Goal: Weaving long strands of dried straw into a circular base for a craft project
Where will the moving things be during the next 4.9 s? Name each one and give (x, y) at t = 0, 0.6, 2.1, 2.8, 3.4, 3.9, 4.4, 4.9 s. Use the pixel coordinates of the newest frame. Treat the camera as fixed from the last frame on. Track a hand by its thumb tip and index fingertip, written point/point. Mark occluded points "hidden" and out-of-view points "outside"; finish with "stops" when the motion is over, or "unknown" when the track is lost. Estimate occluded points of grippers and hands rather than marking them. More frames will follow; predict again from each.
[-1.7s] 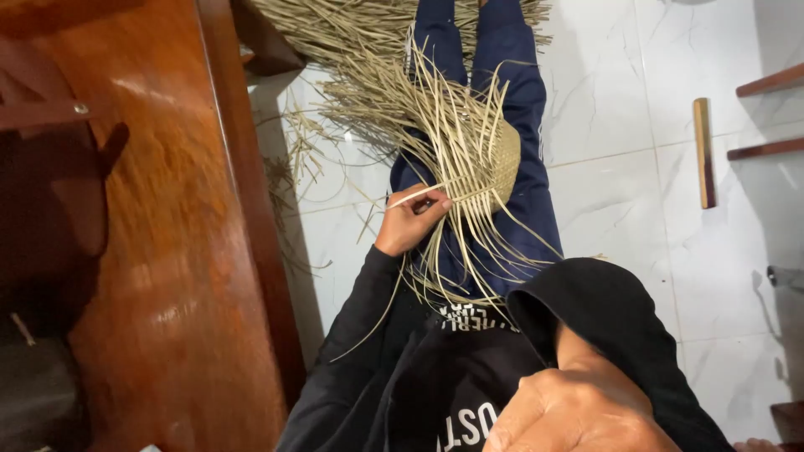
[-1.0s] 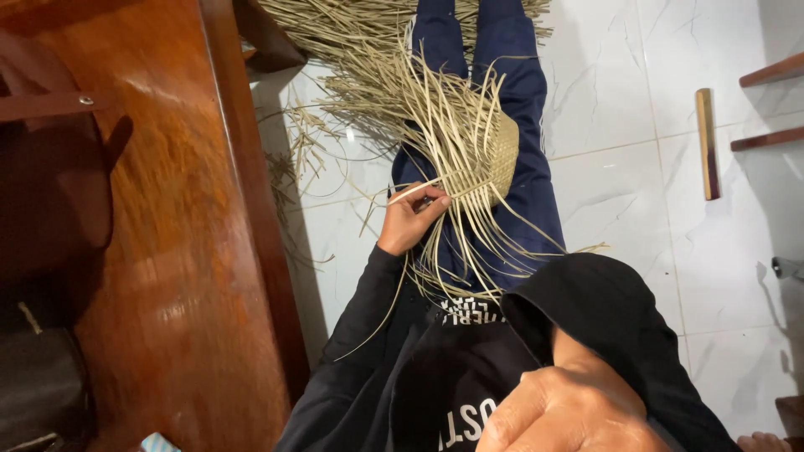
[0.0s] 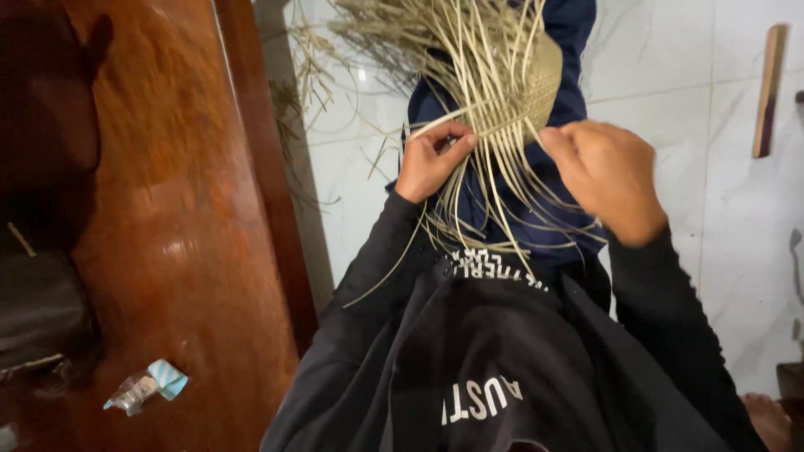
left hand: (472, 146)/(472, 140) (471, 144)/(472, 139) (483, 138)/(479, 131) (474, 143)/(476, 134) (481, 137)/(486, 131) (489, 143)/(489, 135) (484, 134)/(486, 126) (488, 133)/(488, 129)
right hand: (543, 128)/(549, 155) (536, 121)/(517, 143) (481, 133)/(489, 128) (488, 137)/(486, 141) (491, 135)/(499, 137) (500, 143)/(502, 146) (506, 128)/(510, 133) (501, 126)/(516, 128)

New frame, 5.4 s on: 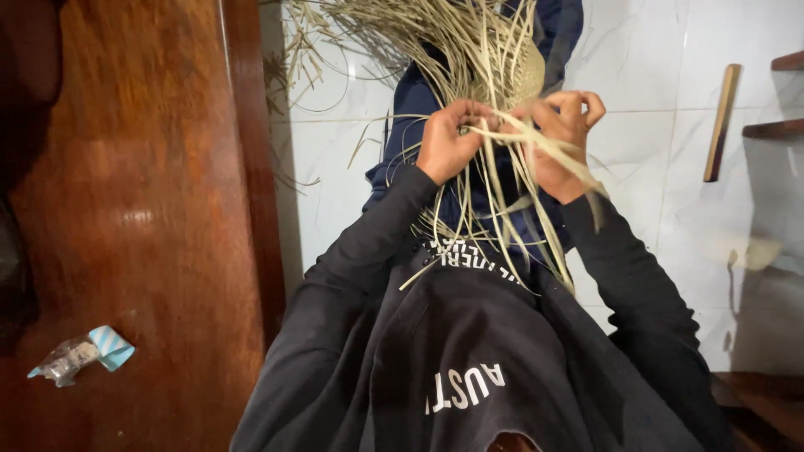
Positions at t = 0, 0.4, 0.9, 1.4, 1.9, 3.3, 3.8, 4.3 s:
left hand: (488, 124)/(491, 120) (496, 134)/(499, 116) (494, 130)/(499, 116) (497, 120)/(499, 107) (498, 119)/(498, 111) (459, 34)/(451, 41) (446, 68)/(391, 33) (514, 186)/(454, 129)
right hand: (499, 120)/(504, 125) (488, 116)/(509, 103) (502, 108)/(516, 110) (516, 113)/(515, 120) (512, 115)/(521, 124) (505, 197)/(515, 163) (675, 208)/(707, 167) (502, 143)/(535, 116)

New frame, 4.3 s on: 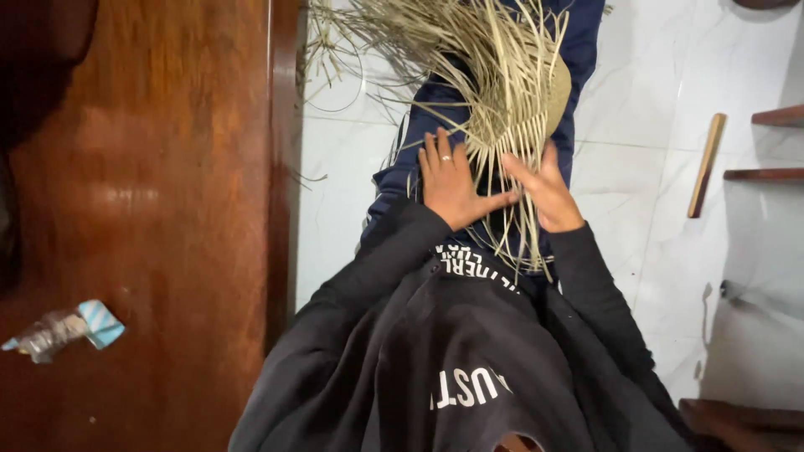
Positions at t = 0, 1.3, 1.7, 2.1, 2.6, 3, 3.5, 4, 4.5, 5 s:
partly woven straw basket with long loose strands: (521, 100) (539, 73) (551, 83) (523, 69) (525, 66) (530, 54) (530, 45) (529, 58) (521, 67) (509, 58)
left hand: (514, 204)/(459, 146) outside outside (513, 92)/(503, 89) (511, 69)/(511, 67) (507, 54)/(485, 92) (535, 73)/(507, 91) (520, 60)/(497, 99) (521, 69)/(510, 82) (516, 96)/(514, 92)
right hand: (505, 163)/(535, 141) (505, 186)/(508, 182) (476, 161)/(472, 155) (469, 146)/(466, 142) (655, 217)/(671, 187) (534, 95)/(522, 130) (499, 119)/(512, 125) (506, 131)/(513, 130) (495, 183)/(511, 176) (529, 82)/(525, 82)

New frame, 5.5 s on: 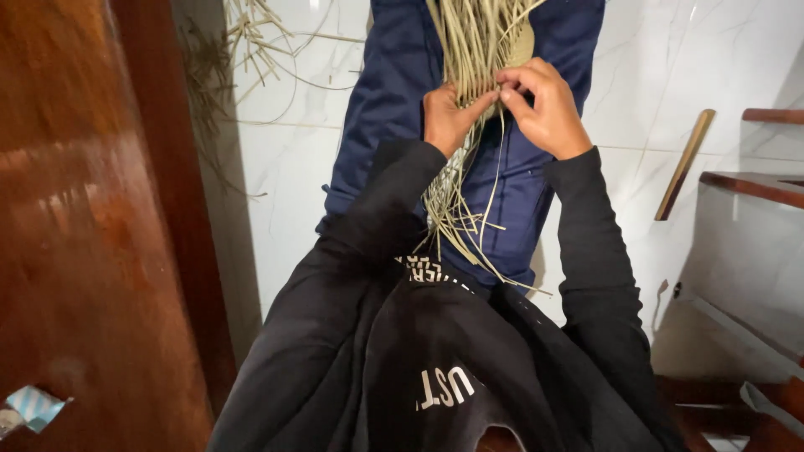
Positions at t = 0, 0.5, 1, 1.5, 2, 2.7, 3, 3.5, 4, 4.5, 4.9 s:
partly woven straw basket with long loose strands: (490, 56) (492, 72) (491, 83) (478, 81) (480, 76) (479, 71) (482, 72) (480, 55) (478, 62) stops
left hand: (490, 96)/(478, 88) (494, 95)/(487, 98) (486, 108)/(487, 99) (442, 123)/(439, 117) (454, 111)/(456, 110) (453, 108)/(457, 107) (456, 105)/(457, 105) (464, 97)/(466, 94) stops
right hand: (504, 94)/(498, 79) (426, 157)/(430, 152) (411, 175)/(419, 151) (489, 108)/(481, 121) (524, 98)/(515, 107) (453, 107)/(465, 105) (463, 97)/(465, 100) (468, 92)/(475, 90) (482, 98)/(477, 103) (467, 105)/(480, 104) (475, 102)/(478, 106)

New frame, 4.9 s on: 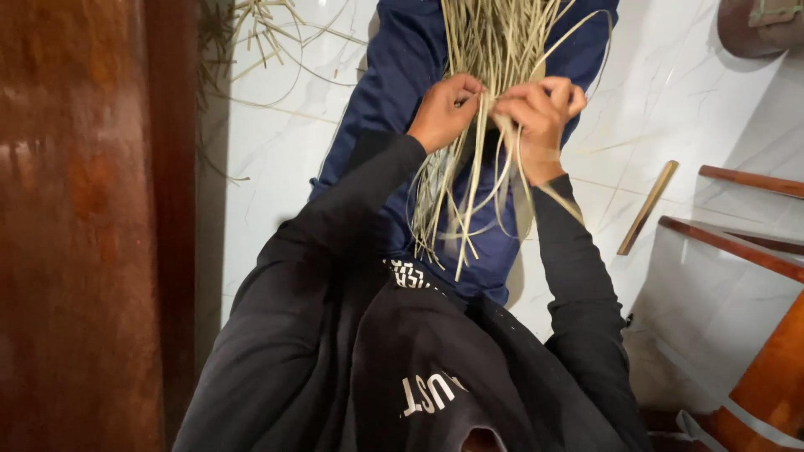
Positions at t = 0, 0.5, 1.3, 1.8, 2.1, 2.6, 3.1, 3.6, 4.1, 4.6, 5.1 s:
partly woven straw basket with long loose strands: (499, 68) (497, 66) (497, 68) (495, 68) (496, 65) (497, 66) (495, 63) (496, 64) (500, 63) (494, 82) (498, 84)
left hand: (478, 99)/(480, 96) (479, 103)/(482, 97) (482, 102)/(488, 94) (488, 101)/(490, 95) (490, 102)/(495, 98) (492, 105)/(496, 102) (492, 105)/(501, 96) (502, 106)/(501, 100) (495, 89)/(492, 90) (518, 52)/(474, 58) (508, 108)/(499, 107)
right hand: (488, 103)/(490, 107) (486, 97)/(497, 99) (503, 100)/(500, 105) (509, 106)/(509, 111) (511, 88)/(521, 87) (508, 86)/(510, 79) (504, 85)/(510, 85) (506, 83)/(512, 84) (505, 100)/(516, 97) (468, 247)/(464, 234) (522, 119)/(516, 112)

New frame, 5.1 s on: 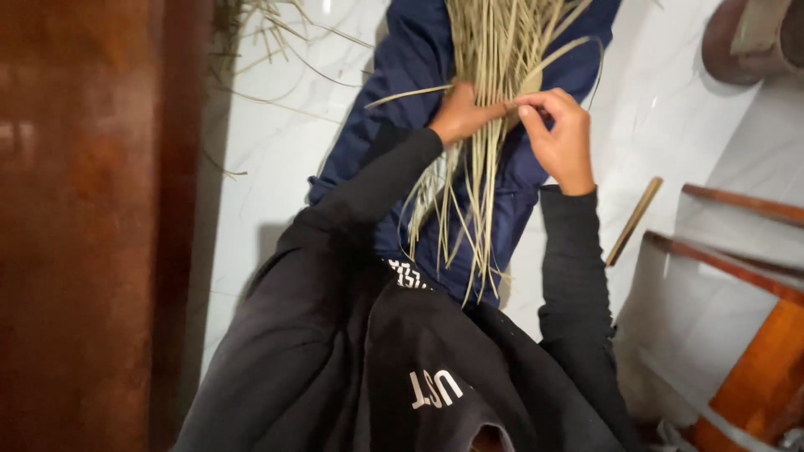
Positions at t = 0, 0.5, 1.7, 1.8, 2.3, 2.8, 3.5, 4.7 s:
left hand: (508, 105)/(498, 105) (496, 100)/(490, 88) (459, 105)/(454, 107) (456, 106)/(455, 106) (456, 105)/(458, 103) (460, 109)/(460, 109) (470, 110)/(472, 104) (473, 108)/(476, 104)
right hand: (524, 113)/(518, 106) (512, 104)/(513, 96) (508, 105)/(501, 115) (508, 106)/(502, 116) (484, 110)/(472, 99) (472, 116)/(470, 117) (474, 103)/(481, 102) (495, 94)/(488, 100)

